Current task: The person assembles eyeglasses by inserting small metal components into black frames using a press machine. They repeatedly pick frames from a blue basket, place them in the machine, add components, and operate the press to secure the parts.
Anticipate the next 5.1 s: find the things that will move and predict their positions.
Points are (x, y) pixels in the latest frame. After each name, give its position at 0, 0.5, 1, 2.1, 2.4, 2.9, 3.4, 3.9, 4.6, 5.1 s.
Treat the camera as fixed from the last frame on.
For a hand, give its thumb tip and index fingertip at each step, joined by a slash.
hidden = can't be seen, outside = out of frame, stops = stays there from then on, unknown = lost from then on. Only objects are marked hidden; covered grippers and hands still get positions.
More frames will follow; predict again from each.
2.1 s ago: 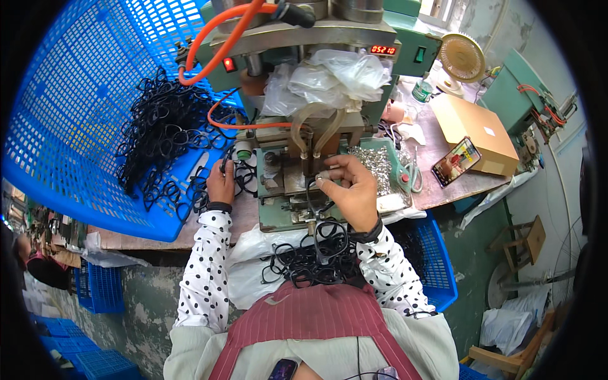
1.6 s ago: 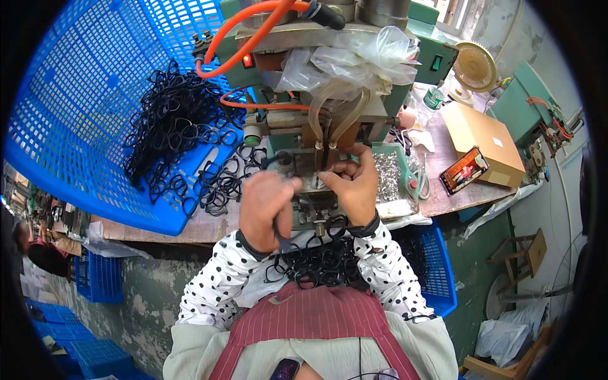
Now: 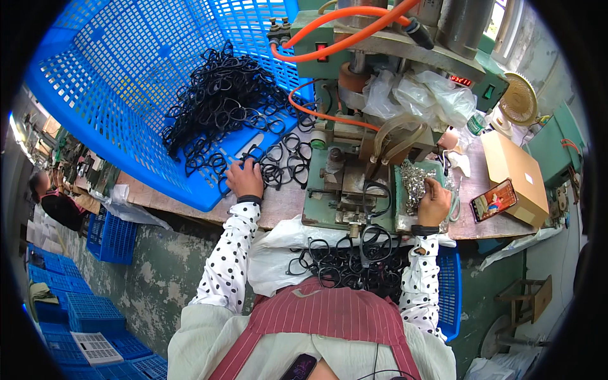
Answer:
black eyeglass frame: (249, 163) (313, 185) (365, 210) (375, 224) (377, 224) (373, 221) (373, 221) (373, 221) hidden hidden
black eyeglass frame: hidden hidden hidden hidden hidden hidden (250, 185) (281, 156) (324, 135) (266, 180)
left hand: (257, 166)/(252, 161) (309, 181)/(309, 164) (371, 236)/(386, 223) (365, 229)/(389, 220) (369, 231)/(391, 221) (264, 154)/(252, 157) (243, 176)/(239, 175) (278, 164)/(277, 157) (317, 148)/(322, 143) (268, 182)/(273, 175)
right hand: (426, 185)/(427, 180) (406, 183)/(406, 174) (373, 180)/(391, 163) (428, 194)/(436, 188) (424, 194)/(428, 197) (418, 191)/(422, 194) (424, 188)/(426, 184) (391, 182)/(395, 172) (373, 175)/(393, 162) (488, 191)/(515, 183)

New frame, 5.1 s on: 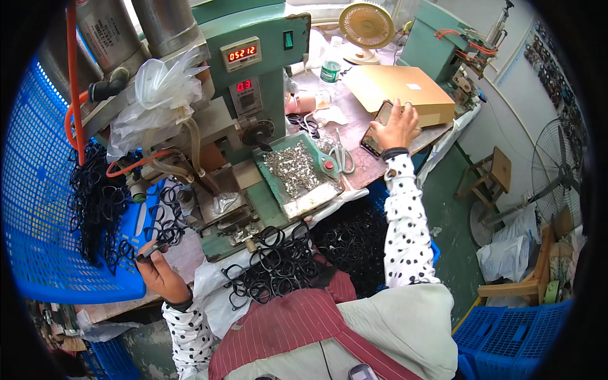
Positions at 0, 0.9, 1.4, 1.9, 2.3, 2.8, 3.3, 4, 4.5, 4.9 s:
black eyeglass frame: (148, 253) (200, 268) (244, 236) (245, 236) (245, 236) (245, 236) hidden hidden hidden hidden
black eyeglass frame: hidden hidden hidden hidden (171, 212) (183, 233) (230, 235) (246, 237) stops
left hand: (153, 252)/(154, 243) (194, 259)/(192, 242) (246, 243)/(255, 226) (227, 244)/(220, 227) (170, 217)/(159, 216) (180, 235)/(169, 228) (254, 247)/(253, 232) (259, 245)/(266, 227) (169, 239)/(169, 228) (164, 236)/(164, 231)
right hand: (371, 124)/(394, 99) (293, 176)/(301, 172) (303, 160)/(305, 158) (305, 163)/(303, 157) (301, 167)/(299, 167) (261, 181)/(257, 170) (225, 194)/(233, 168) (296, 169)/(301, 163) (295, 163)/(293, 159) (290, 162)/(287, 157)

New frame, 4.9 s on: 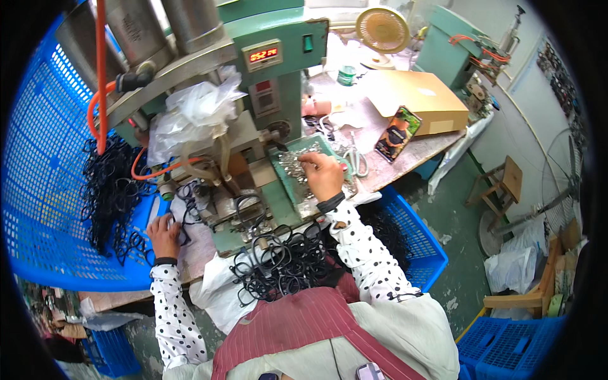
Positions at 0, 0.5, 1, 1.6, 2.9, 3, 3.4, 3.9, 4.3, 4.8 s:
black eyeglass frame: (176, 230) (232, 208) (262, 237) (271, 226) (270, 228) (270, 228) hidden hidden hidden hidden
black eyeglass frame: hidden hidden hidden hidden (182, 212) (180, 216) (239, 236) (277, 222) stops
left hand: (177, 227)/(178, 223) (248, 234)/(249, 220) (271, 249)/(277, 235) (274, 243)/(282, 225) (161, 204)/(176, 202) (156, 203)/(170, 201) (235, 231)/(228, 218) (274, 238)/(275, 221) (272, 259)/(265, 229) (200, 221)/(205, 213)
right hand: (308, 162)/(305, 158) (257, 195)/(263, 170) (246, 186)/(258, 156) (320, 173)/(329, 170) (259, 192)/(261, 171) (257, 194)/(260, 172) (244, 189)/(254, 162) (310, 172)/(314, 158) (315, 162)/(318, 159) (322, 159)/(321, 156)

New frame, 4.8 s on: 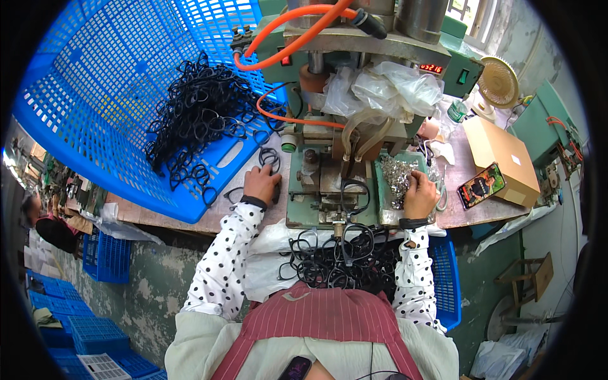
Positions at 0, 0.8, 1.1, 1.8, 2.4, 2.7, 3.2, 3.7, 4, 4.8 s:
black eyeglass frame: (269, 171) (336, 193) (351, 225) (357, 219) (355, 221) (355, 221) (355, 221) hidden hidden hidden
black eyeglass frame: hidden (266, 156) (266, 156) (266, 156) (266, 147) (257, 158) (302, 194) (352, 219) stops
left hand: (271, 184)/(278, 178) (348, 225)/(366, 210) (350, 237)/(371, 227) (352, 233)/(373, 225) (271, 151)/(263, 152) (253, 157)/(243, 147) (306, 196)/(304, 186) (349, 230)/(365, 218) (352, 229)/(367, 218) (268, 178)/(262, 172)
right hand: (411, 177)/(412, 174) (354, 183)/(367, 164) (348, 173)/(366, 151) (404, 174)/(407, 174) (409, 176)/(409, 171) (399, 178)/(401, 175) (356, 181)/(359, 169) (373, 165)/(387, 146) (411, 190)/(419, 182) (408, 185)/(410, 184)

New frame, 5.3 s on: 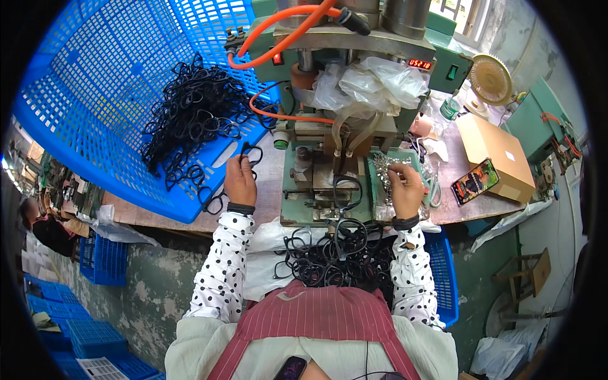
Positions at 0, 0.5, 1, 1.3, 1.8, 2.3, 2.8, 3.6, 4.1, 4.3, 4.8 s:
black eyeglass frame: (251, 161) (296, 180) (348, 214) (350, 216) (350, 216) (350, 216) (350, 216) hidden hidden hidden hidden
black eyeglass frame: (219, 201) (219, 201) (219, 201) (219, 201) (220, 192) (242, 181) (280, 179) (349, 214) stops
small pile of black eyeglass frames: (328, 260) (328, 260) (328, 260) (328, 260) (328, 260) (328, 260) (328, 260) (328, 260) (328, 260) (354, 259) (385, 266)
left hand: (248, 161)/(243, 153) (305, 193)/(303, 181) (345, 225)/(362, 213) (346, 225)/(363, 212) (226, 198)/(219, 203) (248, 186)/(242, 189) (285, 185)/(288, 173) (345, 226)/(359, 212) (280, 259)/(271, 260) (319, 259)/(310, 254) (347, 274)/(347, 268)
right hand: (393, 171)/(393, 167) (341, 173)/(359, 153) (398, 175)/(407, 166) (398, 179)/(401, 175) (402, 176)/(404, 172) (384, 172)/(385, 167) (349, 181)/(363, 159) (394, 180)/(404, 171) (392, 186)/(396, 183) (390, 185)/(394, 182) (402, 183)/(405, 184)

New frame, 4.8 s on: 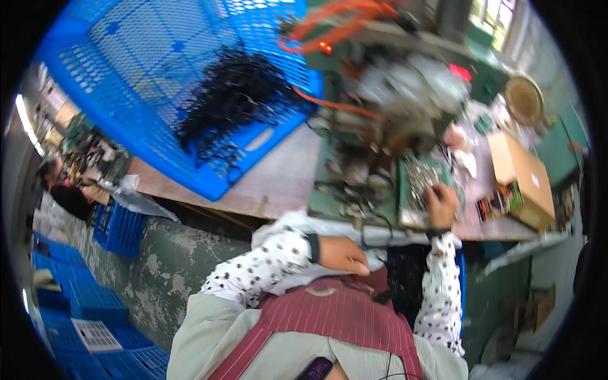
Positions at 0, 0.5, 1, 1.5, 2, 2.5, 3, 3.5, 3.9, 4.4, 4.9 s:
black eyeglass frame: hidden hidden hidden hidden hidden hidden hidden (259, 165) (268, 157) (318, 117) (374, 214)
large heap of black eyeglass frames: (234, 98) (242, 97) (254, 99) (261, 116) (250, 126) (255, 116) (255, 121) stops
left hand: (363, 274)/(364, 268) (203, 89)/(196, 104) (232, 104)/(230, 109) (284, 145)/(277, 136) (285, 161)/(266, 129) (291, 166)/(281, 137) (272, 153)/(279, 144) (259, 161)/(264, 154) (275, 173)/(284, 171) (319, 127)/(327, 120) (368, 224)/(387, 210)
right hand: (428, 189)/(430, 191) (447, 203)/(449, 202) (445, 203)/(448, 199) (436, 187)/(438, 185) (434, 186)/(435, 184) (435, 187)/(436, 185) (429, 188)/(430, 185) (428, 190)/(429, 185) (414, 178)/(416, 170) (372, 172)/(392, 152) (429, 175)/(439, 165)

